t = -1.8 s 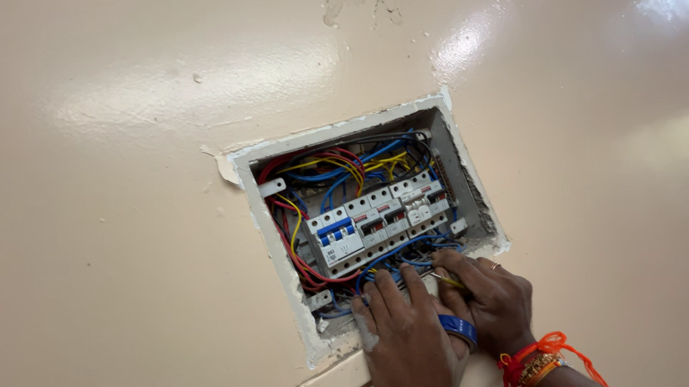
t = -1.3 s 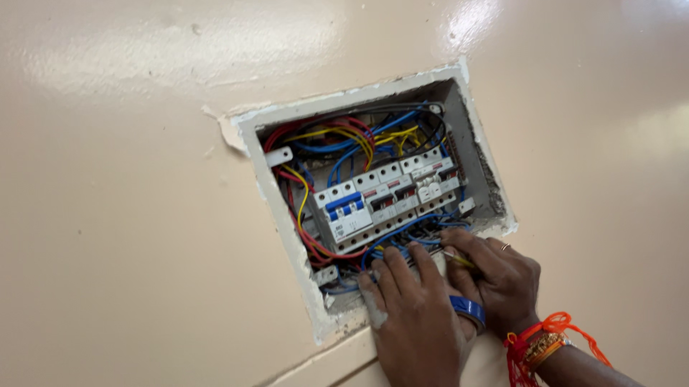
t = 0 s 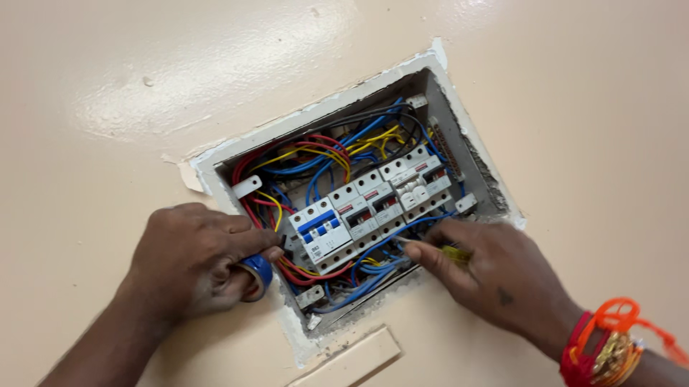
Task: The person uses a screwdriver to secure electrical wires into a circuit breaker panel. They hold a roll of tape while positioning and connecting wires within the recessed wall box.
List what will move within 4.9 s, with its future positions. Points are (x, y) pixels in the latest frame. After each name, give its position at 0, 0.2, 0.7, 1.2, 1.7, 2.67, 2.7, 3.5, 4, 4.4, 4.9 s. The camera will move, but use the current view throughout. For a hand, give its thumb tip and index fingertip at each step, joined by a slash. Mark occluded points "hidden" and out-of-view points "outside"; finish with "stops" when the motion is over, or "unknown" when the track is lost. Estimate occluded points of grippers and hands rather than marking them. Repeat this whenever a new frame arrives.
blue electrical tape roll: (255, 276) (258, 291) (226, 222) (202, 202) (172, 188) (179, 196) (181, 195) (186, 197) (189, 190) stops
yellow tester screwdriver: (450, 253) (405, 234) (289, 187) hidden hidden (326, 203) (336, 209) (377, 283) (390, 274) (410, 291) (415, 341)
bunch of blue and grey wires: (379, 271) (363, 273) (363, 273) (363, 273) (363, 273) (363, 273) (363, 273) (348, 286) (351, 279) (356, 281) (372, 275)
left hand: (257, 266)/(280, 238) (246, 284)/(274, 235) (216, 212)/(220, 190) (178, 192)/(202, 183) (149, 185)/(176, 174) (154, 196)/(181, 185) (155, 196)/(181, 184) (158, 193)/(180, 186) (162, 189)/(185, 180) stops
right hand: (411, 249)/(433, 249) (363, 230)/(402, 234) (277, 210)/(277, 197) (279, 210)/(285, 201) (252, 200)/(265, 199) (340, 216)/(325, 200) (351, 227)/(345, 219) (406, 285)/(373, 274) (362, 301)/(413, 272) (371, 307)/(422, 285) (382, 315)/(386, 297)

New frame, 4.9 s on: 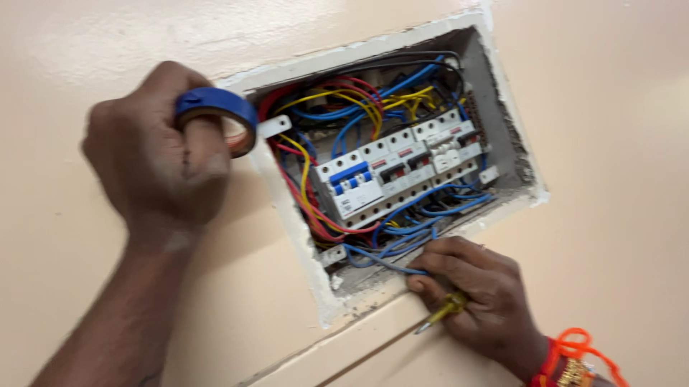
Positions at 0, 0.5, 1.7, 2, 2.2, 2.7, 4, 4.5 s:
blue electrical tape roll: (216, 119) (223, 130) (236, 133) (219, 138) (219, 134) (225, 134) (388, 343) (396, 325)
yellow tester screwdriver: (448, 306) (447, 320) (419, 347) (413, 354) (408, 359) hidden (494, 265) (455, 213)
left hand: (187, 119)/(209, 109) (197, 113)/(222, 112) (223, 116)/(230, 108) (194, 130)/(212, 113) (188, 129)/(209, 117) (194, 128)/(209, 116) (395, 303)/(391, 290) (403, 293)/(377, 284)
right hand: (413, 279)/(418, 262) (418, 284)/(419, 265) (391, 317)/(377, 293) (399, 327)/(380, 296) (397, 330)/(384, 293) (397, 320)/(385, 293) (477, 257)/(470, 258) (433, 220)/(435, 203)

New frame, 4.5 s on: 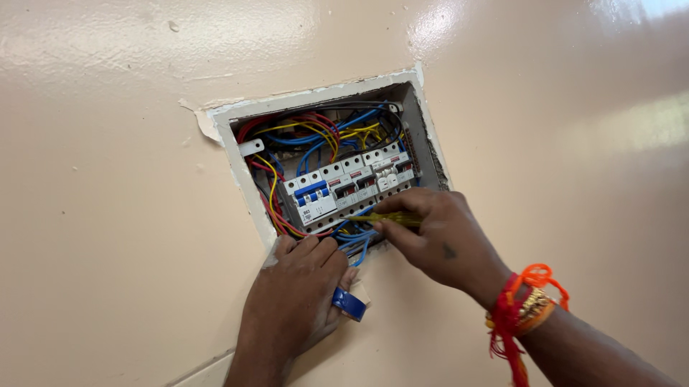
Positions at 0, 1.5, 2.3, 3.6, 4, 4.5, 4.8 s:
yellow tester screwdriver: (394, 218) (443, 201) (449, 220) (445, 255) (441, 263) (435, 260) (434, 247)
bunch of blue and grey wires: (358, 241) (363, 232) (372, 231) (375, 226) stops
left hand: (354, 279)/(334, 274) (339, 283)/(334, 271) (336, 276)/(334, 256) (358, 263)/(350, 243) stops
right hand: (378, 223)/(380, 211) (447, 188)/(470, 171) (452, 213)/(465, 195) (441, 255)/(472, 244) (436, 265)/(471, 257) (430, 259)/(467, 249) (425, 248)/(457, 243)

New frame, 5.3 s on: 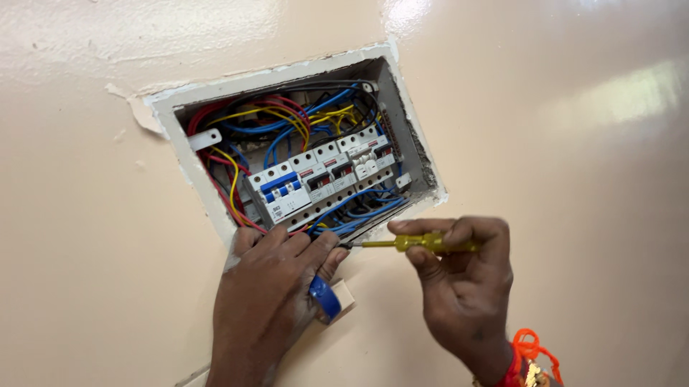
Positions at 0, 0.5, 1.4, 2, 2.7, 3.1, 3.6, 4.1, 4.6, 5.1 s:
blue electrical tape roll: (324, 299) (329, 298) (323, 302) (322, 300) (324, 303) (325, 296) (319, 284) (323, 287) (334, 292) (330, 295)
yellow tester screwdriver: (418, 243) (386, 253) (371, 279) (366, 276) (365, 208) (366, 220) (364, 200) (336, 221) (344, 208) (372, 202)
bunch of blue and grey wires: (355, 218) (352, 221) (345, 218) (345, 220) (332, 221) (336, 226) (331, 224) (315, 228) (317, 225) (327, 222)
left hand: (337, 259)/(328, 240) (338, 262)/(329, 243) (334, 262)/(327, 242) (323, 266)/(318, 253) (326, 267)/(313, 262) (325, 303)/(315, 263) (304, 265)/(308, 255) (312, 278)/(301, 270) (327, 286)/(312, 262) (321, 287)/(306, 265)
right hand: (416, 245)/(449, 234) (360, 265)/(367, 237) (359, 275)/(344, 247) (359, 262)/(353, 255) (375, 220)/(361, 211) (350, 234)/(372, 224) (348, 226)/(370, 213) (315, 257)/(348, 245) (329, 240)/(364, 222) (335, 238)/(372, 225)

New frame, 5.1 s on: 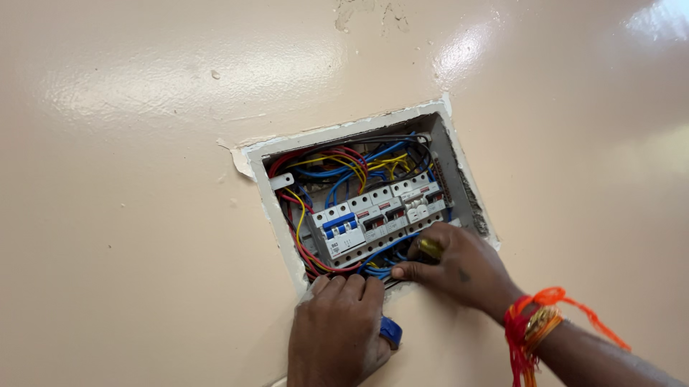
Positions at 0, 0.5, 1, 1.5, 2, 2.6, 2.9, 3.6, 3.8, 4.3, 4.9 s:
blue electrical tape roll: (390, 332) (392, 327) (397, 321) (395, 323) (399, 326) (403, 333) (405, 333) (407, 300) (400, 290) (404, 303) (400, 305)
yellow tester screwdriver: (428, 247) (432, 276) (429, 268) (422, 263) (419, 262) (424, 265) stops
left hand: (382, 324)/(369, 301) (381, 328)/(373, 299) (382, 318)/(370, 306) (375, 313)/(366, 306) (376, 321)/(369, 310) (384, 324)/(373, 314) (386, 326)/(373, 316) (377, 294)/(364, 290) (369, 283)/(367, 292) (374, 296)/(366, 292) (375, 296)/(363, 285)
right hand: (394, 280)/(428, 269) (414, 257)/(428, 270) (412, 255)/(434, 274) (407, 254)/(430, 265) (407, 258)/(426, 266) (408, 256)/(431, 268) (410, 258)/(435, 274) (407, 255)/(432, 273) (407, 254)/(432, 272) (411, 251)/(433, 269) (410, 247)/(430, 265)

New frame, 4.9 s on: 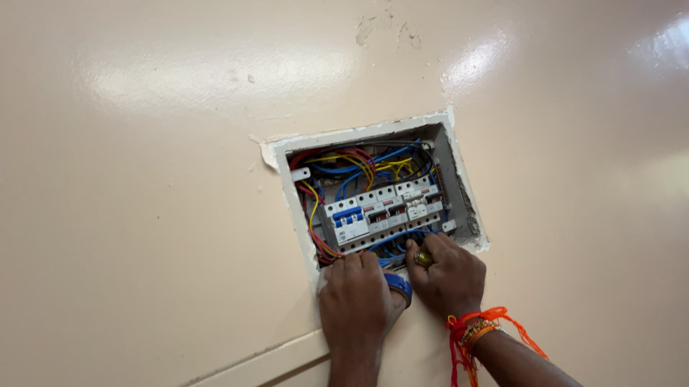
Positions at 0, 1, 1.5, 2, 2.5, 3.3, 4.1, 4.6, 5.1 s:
yellow tester screwdriver: (423, 258) (427, 264) (427, 267) (428, 268) (429, 268) (436, 301) (472, 227) (436, 230) (428, 240)
right hand: (411, 241)/(427, 258) (412, 246)/(429, 262) (413, 248)/(429, 264) (413, 249)/(429, 265) (414, 250)/(432, 265) (415, 284)/(426, 256) (446, 223)/(455, 227) (427, 257)/(444, 245) (427, 253)/(429, 250)

